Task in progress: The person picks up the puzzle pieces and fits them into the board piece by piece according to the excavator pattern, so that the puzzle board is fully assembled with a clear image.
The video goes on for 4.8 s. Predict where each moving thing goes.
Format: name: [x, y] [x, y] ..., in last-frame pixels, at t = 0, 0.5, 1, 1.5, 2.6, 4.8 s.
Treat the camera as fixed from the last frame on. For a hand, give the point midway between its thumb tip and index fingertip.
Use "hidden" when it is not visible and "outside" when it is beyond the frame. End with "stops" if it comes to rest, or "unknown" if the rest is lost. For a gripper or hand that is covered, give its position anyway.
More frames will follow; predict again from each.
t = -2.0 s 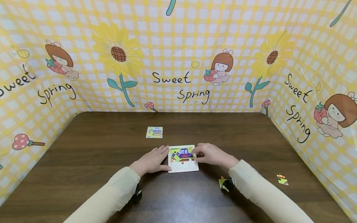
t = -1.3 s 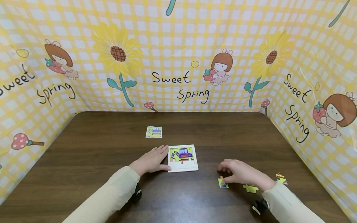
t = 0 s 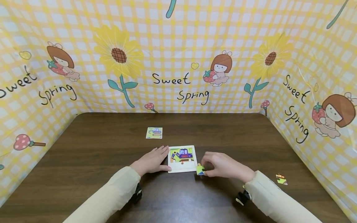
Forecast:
green puzzle piece with blue corner: [200, 170] [179, 166] [174, 165] stops
right hand: [197, 170] [178, 166] [176, 164] [176, 164] [171, 165] [241, 183]

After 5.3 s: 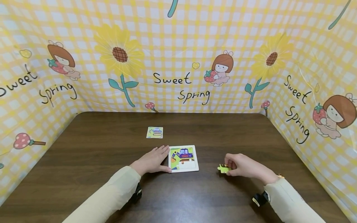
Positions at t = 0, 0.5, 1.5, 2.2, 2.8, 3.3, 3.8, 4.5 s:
green puzzle piece with side tabs: [224, 168] [200, 161] [183, 165] stops
green puzzle piece with orange track pattern: [281, 177] [281, 177] [281, 177] [281, 177] [281, 177] [281, 177] [282, 180] [269, 169]
right hand: [220, 169] [195, 161] [179, 168] [196, 159] [241, 159] [266, 171] [277, 180] [264, 170]

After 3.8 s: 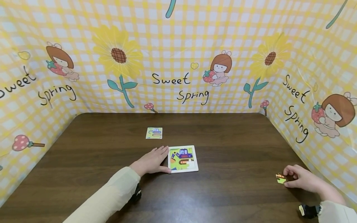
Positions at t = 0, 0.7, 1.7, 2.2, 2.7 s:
green puzzle piece with orange track pattern: [281, 179] [268, 168] [208, 153] [192, 163] [191, 164]
right hand: [276, 179] [263, 169] [205, 155] [190, 164] [188, 165]

